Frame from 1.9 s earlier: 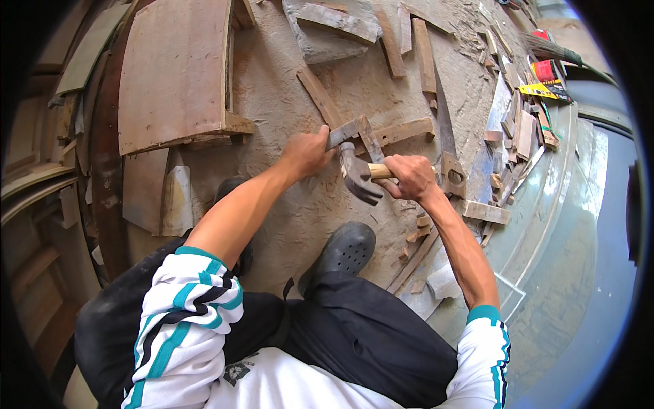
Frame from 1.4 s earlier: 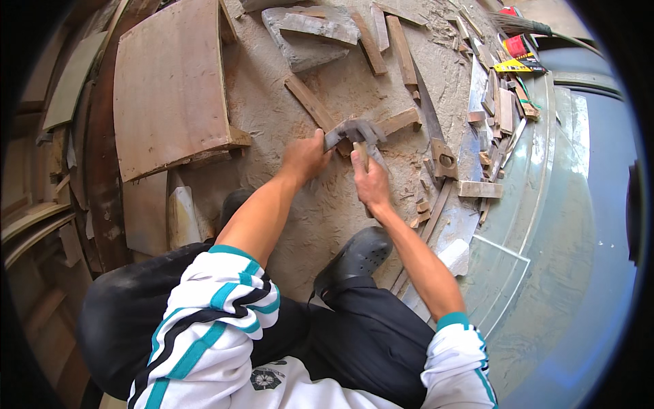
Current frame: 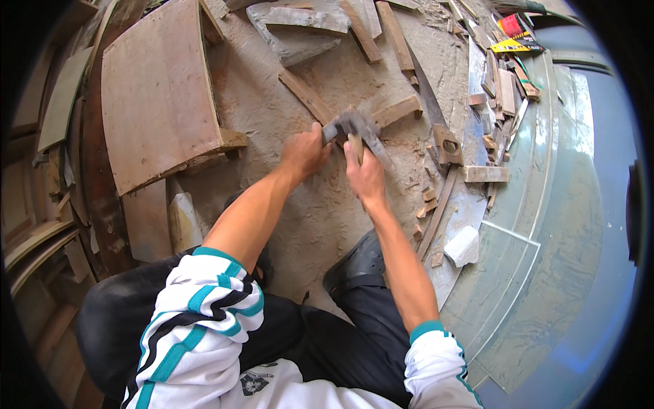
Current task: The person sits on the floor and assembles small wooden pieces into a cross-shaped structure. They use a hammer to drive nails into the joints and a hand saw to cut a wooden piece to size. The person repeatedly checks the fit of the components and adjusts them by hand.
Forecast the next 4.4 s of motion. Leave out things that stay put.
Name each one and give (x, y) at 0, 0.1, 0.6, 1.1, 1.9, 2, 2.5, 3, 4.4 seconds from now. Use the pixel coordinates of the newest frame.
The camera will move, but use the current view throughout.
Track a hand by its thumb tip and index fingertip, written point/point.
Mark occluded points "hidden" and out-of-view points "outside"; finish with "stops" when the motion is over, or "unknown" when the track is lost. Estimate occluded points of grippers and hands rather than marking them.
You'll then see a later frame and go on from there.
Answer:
claw hammer with wooden handle: (356, 141) (361, 133) (395, 129) (423, 169) (440, 206) stops
cross-shaped wooden assembly: (341, 127) (340, 124) (353, 125) (348, 121) (381, 122) (403, 120) (432, 123) (428, 145) (416, 96)
left hand: (331, 145)/(314, 138) (330, 144)/(313, 137) (332, 144)/(317, 137) (336, 121)/(312, 131) (357, 121)/(350, 133) (366, 116)/(362, 122) (403, 128)/(386, 93) (412, 136)/(401, 99) (409, 86)/(411, 101)
right hand: (347, 145)/(353, 155) (353, 138)/(356, 150) (391, 134)/(396, 150) (428, 180)/(443, 168) (443, 159)/(426, 134) (430, 174)/(427, 128) (452, 181)/(465, 145) (465, 183)/(481, 153) (439, 119)/(441, 93)

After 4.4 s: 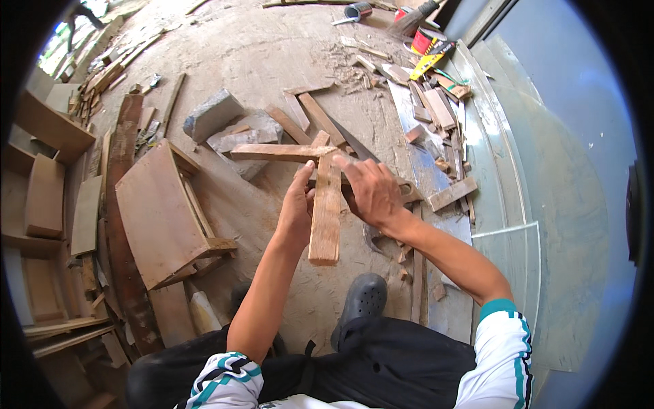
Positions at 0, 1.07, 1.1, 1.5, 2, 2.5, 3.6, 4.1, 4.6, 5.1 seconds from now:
cross-shaped wooden assembly: (325, 171) (278, 157) (277, 157) (289, 165) (291, 153) (296, 153) (302, 150) (306, 167) (309, 165) (291, 180)
left hand: (313, 167)/(327, 175) (283, 153)/(293, 159) (285, 154)/(293, 161) (300, 170)/(294, 177) (301, 164)/(286, 161) (304, 162)/(288, 160) (308, 161)/(301, 162) (310, 174)/(300, 184) (312, 182)/(304, 175) (292, 195)/(289, 191)
right hand: (350, 178)/(342, 158) (315, 174)/(294, 148) (315, 174)/(294, 149) (308, 166)/(311, 163) (310, 159)/(313, 155) (314, 158)/(318, 154) (320, 156)/(324, 155) (322, 168)/(325, 170) (326, 176)/(324, 175) (383, 214)/(390, 208)

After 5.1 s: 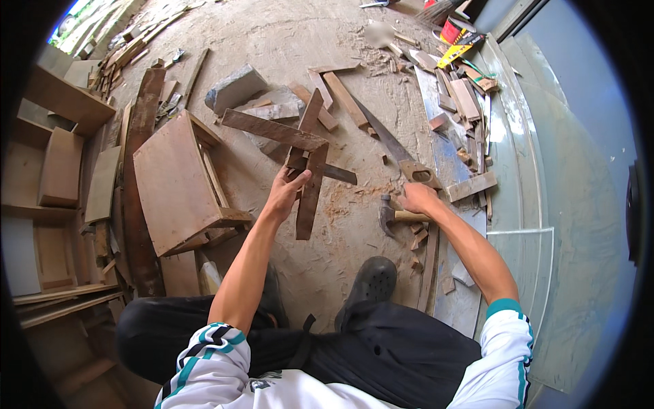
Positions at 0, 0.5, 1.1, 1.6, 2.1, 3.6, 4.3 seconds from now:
claw hammer with wooden handle: (402, 216) (401, 215) (397, 213) (373, 215) (362, 207) (346, 226) (365, 211)
cross-shaped wooden assembly: (309, 155) (320, 172) (325, 185) (325, 189) (325, 192) (333, 200) hidden
left hand: (308, 170)/(306, 166) (313, 178)/(317, 184) (320, 197)/(322, 195) (322, 211)/(307, 203) (329, 207)/(306, 190) (326, 230)/(320, 202) unknown
right hand: (399, 198)/(407, 193) (410, 226)/(417, 205) (397, 225)/(404, 216) (368, 225)/(380, 232) (361, 215)/(369, 227) (342, 235)/(349, 247) (356, 223)/(359, 235)

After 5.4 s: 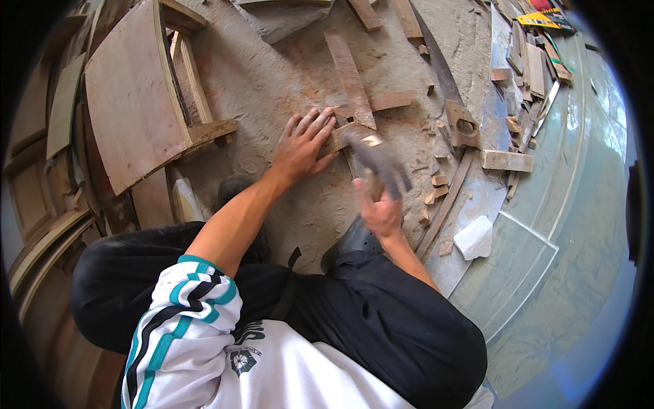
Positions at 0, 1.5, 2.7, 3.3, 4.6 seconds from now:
claw hammer with wooden handle: (376, 176) (355, 181) (358, 179) (385, 170) (365, 164)

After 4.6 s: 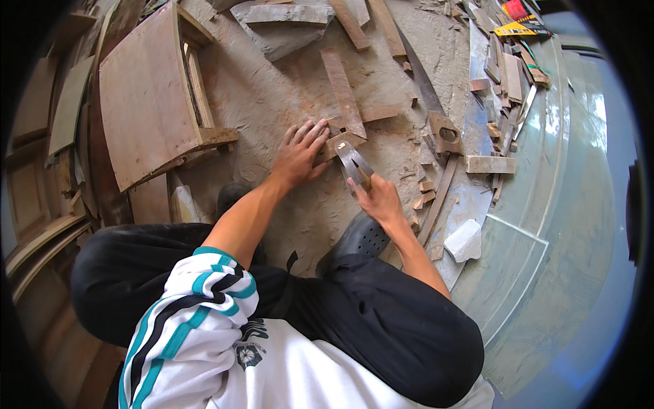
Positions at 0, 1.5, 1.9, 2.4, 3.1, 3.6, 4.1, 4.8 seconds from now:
claw hammer with wooden handle: (357, 172) (412, 184) stops
cross-shaped wooden assembly: (347, 128) (340, 128) (342, 138) (408, 24) outside outside outside outside
left hand: (326, 163)/(327, 130) (324, 124)/(318, 122) (342, 125)/(324, 128) (417, 7)/(378, 11) outside unknown
right hand: (352, 180)/(363, 179) (357, 137)/(365, 133) (357, 137)/(356, 140) (444, 31)/(431, 32) outside outside unknown

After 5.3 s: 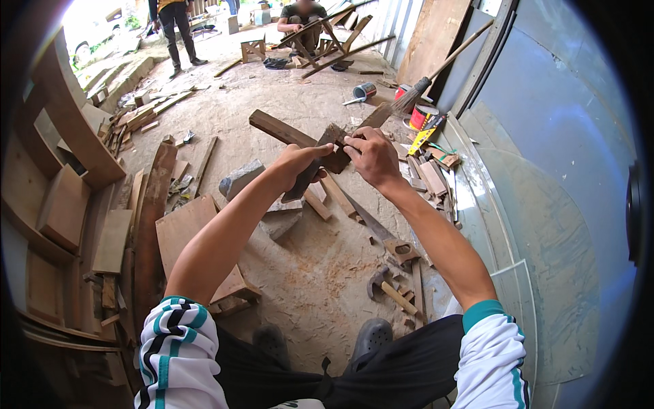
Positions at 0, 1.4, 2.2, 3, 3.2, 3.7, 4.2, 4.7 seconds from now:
cross-shaped wooden assembly: (331, 148) (321, 150) (327, 155) (330, 158) (339, 161) (334, 158) (346, 128) (342, 132)
left hand: (334, 147)/(326, 162) (319, 150)/(309, 167) (308, 141)/(312, 153) (289, 103)/(291, 115) (300, 111)/(300, 121) (294, 108)/(294, 117) (299, 76)/(299, 82) (274, 62)/(274, 74)
right hand: (347, 149)/(349, 141) (341, 168)/(355, 141) (347, 169)/(360, 149) (415, 108)/(384, 118) (419, 104)/(397, 125) (419, 102)/(394, 123) (446, 79)/(412, 92) (449, 72)/(440, 84)

